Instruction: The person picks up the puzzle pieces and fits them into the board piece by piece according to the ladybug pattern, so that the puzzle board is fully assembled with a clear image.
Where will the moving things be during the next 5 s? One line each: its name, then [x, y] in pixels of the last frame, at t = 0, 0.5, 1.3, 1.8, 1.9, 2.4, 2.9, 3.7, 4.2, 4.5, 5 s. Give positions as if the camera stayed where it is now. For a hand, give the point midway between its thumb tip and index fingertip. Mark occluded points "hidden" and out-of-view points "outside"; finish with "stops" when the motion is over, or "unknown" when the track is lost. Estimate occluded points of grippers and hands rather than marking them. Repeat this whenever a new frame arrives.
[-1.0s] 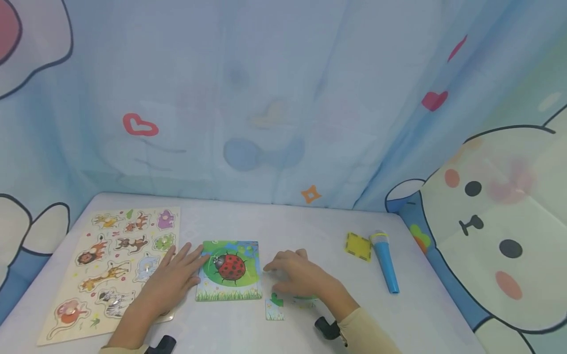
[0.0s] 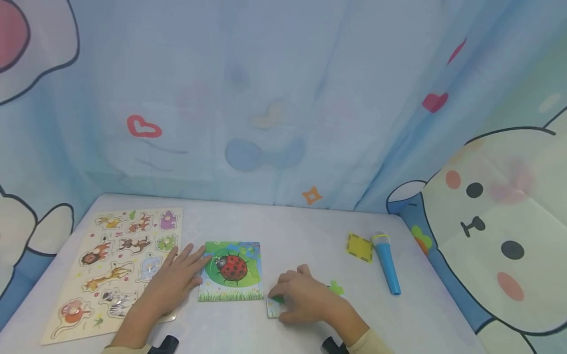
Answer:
dark green and white grass puzzle piece: [275, 307] [255, 291] [210, 288] stops
puzzle piece with ladybug legs: [304, 298] [304, 298] [304, 298] [304, 298] [304, 298] [304, 298] [304, 298] [306, 298] [300, 292] [282, 286] [249, 284]
right hand: [289, 304] [273, 287] [235, 286] [232, 286] [232, 286] [255, 279] [298, 276] [317, 295] [311, 289] [294, 284] [263, 282]

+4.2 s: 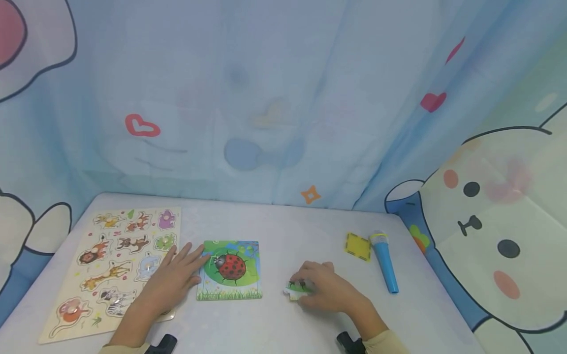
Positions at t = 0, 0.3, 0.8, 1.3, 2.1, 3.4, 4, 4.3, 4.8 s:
puzzle piece with ladybug legs: [299, 290] [281, 285] [248, 283] [229, 288] stops
light green and white puzzle piece: [334, 291] [334, 291] [334, 291] [334, 291] [334, 291] [334, 290] [330, 290] [314, 286] [278, 283]
right hand: [309, 288] [293, 283] [262, 281] [246, 284] [250, 282] [338, 285] [337, 288] [323, 284] [290, 281]

